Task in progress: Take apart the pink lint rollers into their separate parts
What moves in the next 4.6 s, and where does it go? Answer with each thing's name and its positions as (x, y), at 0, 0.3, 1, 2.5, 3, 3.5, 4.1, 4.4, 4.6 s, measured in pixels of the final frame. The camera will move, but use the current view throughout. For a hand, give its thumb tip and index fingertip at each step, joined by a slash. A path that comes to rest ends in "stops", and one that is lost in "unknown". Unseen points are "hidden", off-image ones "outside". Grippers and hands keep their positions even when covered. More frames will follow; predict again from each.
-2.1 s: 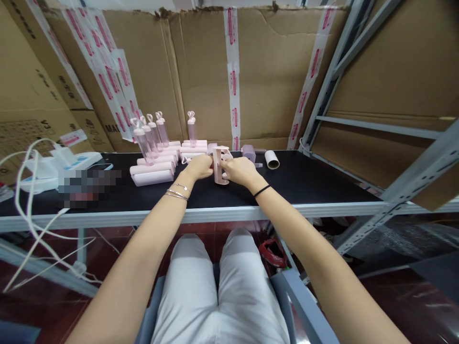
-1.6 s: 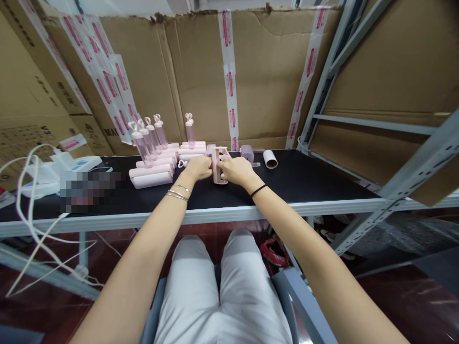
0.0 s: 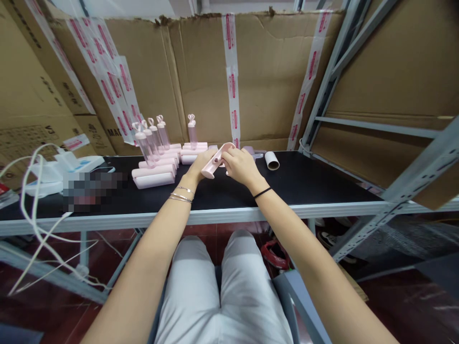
left hand: (220, 161)/(218, 161) (219, 158)/(221, 156) (218, 160)/(217, 159) (217, 168)/(221, 167) (218, 167)/(223, 162) (217, 168)/(220, 165) (214, 170)/(217, 168) (215, 167)/(218, 164) (215, 166)/(217, 164)

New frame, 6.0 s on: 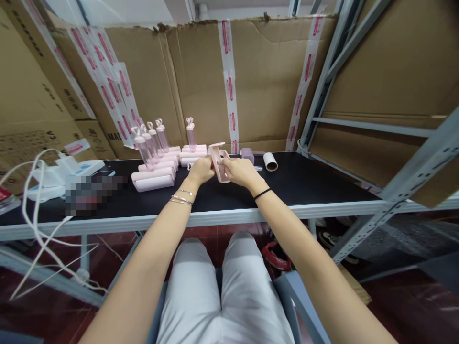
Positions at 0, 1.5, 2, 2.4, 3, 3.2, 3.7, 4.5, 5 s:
pink roller frame: (217, 163) (226, 169) (226, 169) (226, 169) hidden hidden hidden hidden hidden
translucent pink handle with loop: (201, 167) (210, 165) (209, 166) (218, 169) (218, 169) (218, 169) (217, 169) hidden hidden
left hand: (213, 167)/(214, 165) (209, 168)/(212, 159) (212, 171)/(210, 167) (194, 163)/(200, 161) (194, 152)/(192, 151) (196, 161)/(195, 154) (207, 150)/(203, 147) (207, 152)/(205, 156) (193, 163)/(188, 151)
right hand: (224, 166)/(224, 166) (243, 157)/(241, 157) (245, 163)/(243, 164) (245, 162)/(243, 162) (226, 174)/(221, 174) (235, 170)/(230, 170) (218, 176)/(211, 179) (228, 168)/(223, 169) (230, 172)/(226, 165)

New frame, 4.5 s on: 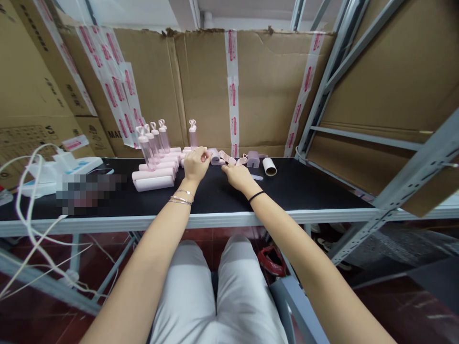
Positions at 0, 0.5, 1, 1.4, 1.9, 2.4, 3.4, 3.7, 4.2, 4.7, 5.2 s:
pink roller frame: hidden hidden (197, 159) (224, 168) (230, 171) (232, 158) (207, 158) (214, 158) (220, 161) (227, 155) (223, 149)
translucent pink handle with loop: (193, 138) (193, 138) (196, 148) (227, 144) (229, 146) (250, 136) (226, 163) (226, 161) (231, 163) (237, 159) (233, 156)
translucent pink roller cover: hidden hidden (202, 165) (224, 178) (230, 181) (223, 163) (201, 160) (205, 159) (209, 160) (199, 168) (197, 160)
white adhesive roll: hidden hidden (202, 165) (224, 178) (230, 181) (224, 163) (201, 160) (206, 159) (211, 160) (218, 153) (215, 145)
left hand: (210, 154)/(207, 158) (194, 165)/(189, 152) (202, 170)/(201, 166) (223, 168)/(221, 172) (226, 173)/(225, 173) (223, 159)/(219, 155) (205, 153)/(196, 155) (208, 152)/(204, 154) (213, 155)/(208, 155) (203, 158)/(191, 155) (199, 166)/(186, 155)
right hand: (229, 172)/(223, 172) (231, 175)/(227, 168) (231, 173)/(228, 168) (227, 161)/(230, 159) (225, 166)/(229, 165) (235, 151)/(236, 153) (241, 166)/(242, 161) (227, 165)/(225, 156) (236, 164)/(233, 161) (241, 161)/(238, 158) (232, 159)/(234, 157)

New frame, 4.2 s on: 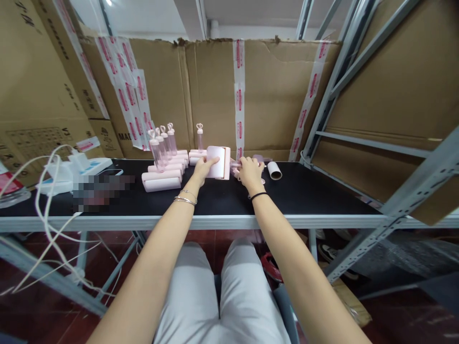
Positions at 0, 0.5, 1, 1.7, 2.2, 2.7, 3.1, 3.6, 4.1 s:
pink roller frame: (227, 163) (233, 158) (230, 152) (220, 151) (226, 159) (221, 169) (218, 163) (217, 160) (218, 171)
translucent pink handle with loop: (237, 166) (243, 162) (239, 159) (228, 161) (234, 166) (232, 168) (226, 163) (207, 164) hidden
translucent pink roller cover: (215, 162) (206, 170) (204, 162) (210, 169) hidden hidden hidden hidden hidden
white adhesive roll: (217, 162) (225, 156) (222, 148) (213, 149) (219, 154) (214, 164) (209, 164) (220, 149) (226, 165)
left hand: (219, 158)/(215, 158) (209, 160)/(197, 158) (205, 168)/(193, 157) (200, 148)/(207, 150) (223, 159)/(216, 154) (223, 158)/(217, 155) (211, 148)/(210, 151) (210, 144)/(212, 144) (216, 148)/(219, 150)
right hand: (242, 167)/(239, 164) (246, 164)/(244, 161) (238, 162)/(240, 160) (228, 165)/(226, 162) (230, 162)/(231, 163) (230, 164)/(232, 171) (223, 163)/(222, 165) (220, 165)/(225, 147) (220, 163)/(225, 161)

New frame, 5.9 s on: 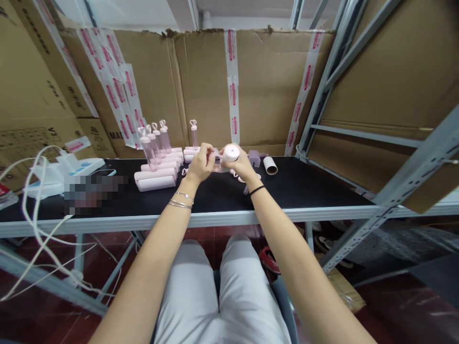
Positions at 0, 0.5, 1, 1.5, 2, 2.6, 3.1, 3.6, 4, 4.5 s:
pink roller frame: (219, 164) (210, 183) stops
white adhesive roll: (231, 155) (230, 159) (218, 156) (218, 159) (218, 163) (219, 161) (220, 163) (202, 156) stops
round pink end cap: (232, 152) (235, 147) (245, 172) (241, 180) hidden hidden hidden hidden hidden hidden
left hand: (213, 156)/(214, 154) (227, 161)/(226, 153) (223, 168)/(216, 148) (219, 169)/(219, 147) (221, 170)/(222, 154) (223, 168)/(222, 151) (223, 170)/(221, 152) (206, 148)/(202, 149) stops
right hand: (223, 163)/(226, 153) (233, 144)/(229, 148) (242, 176)/(247, 167) (234, 155)/(229, 155) (229, 161)/(225, 161) (230, 158)/(227, 161) (232, 161)/(228, 163) (225, 165)/(219, 166) (220, 169)/(215, 170) (221, 168)/(215, 169)

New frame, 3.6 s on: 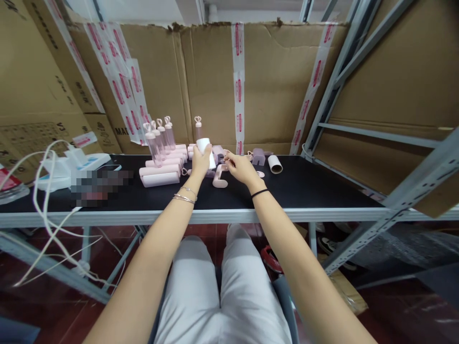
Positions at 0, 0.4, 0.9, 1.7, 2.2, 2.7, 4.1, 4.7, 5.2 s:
pink roller frame: (219, 176) (219, 176) (219, 176) (219, 176) (219, 176) (219, 176) (219, 176) (219, 176) (223, 152)
white adhesive roll: (206, 153) (207, 153) (208, 153) (215, 153) (213, 150) (213, 152) (215, 155) (236, 175) (236, 175)
left hand: (210, 144)/(206, 145) (207, 142)/(204, 144) (207, 142)/(204, 145) (218, 149)/(210, 146) (214, 147)/(205, 145) (216, 149)/(208, 147) (218, 150)/(209, 148) (212, 172)/(218, 164) (217, 161)/(219, 156)
right hand: (229, 162)/(223, 163) (224, 166)/(219, 167) (224, 165)/(219, 166) (234, 165)/(229, 166) (233, 164)/(228, 164) (234, 163)/(229, 164) (234, 167)/(228, 167) (244, 162)/(238, 160) (239, 150)/(232, 149)

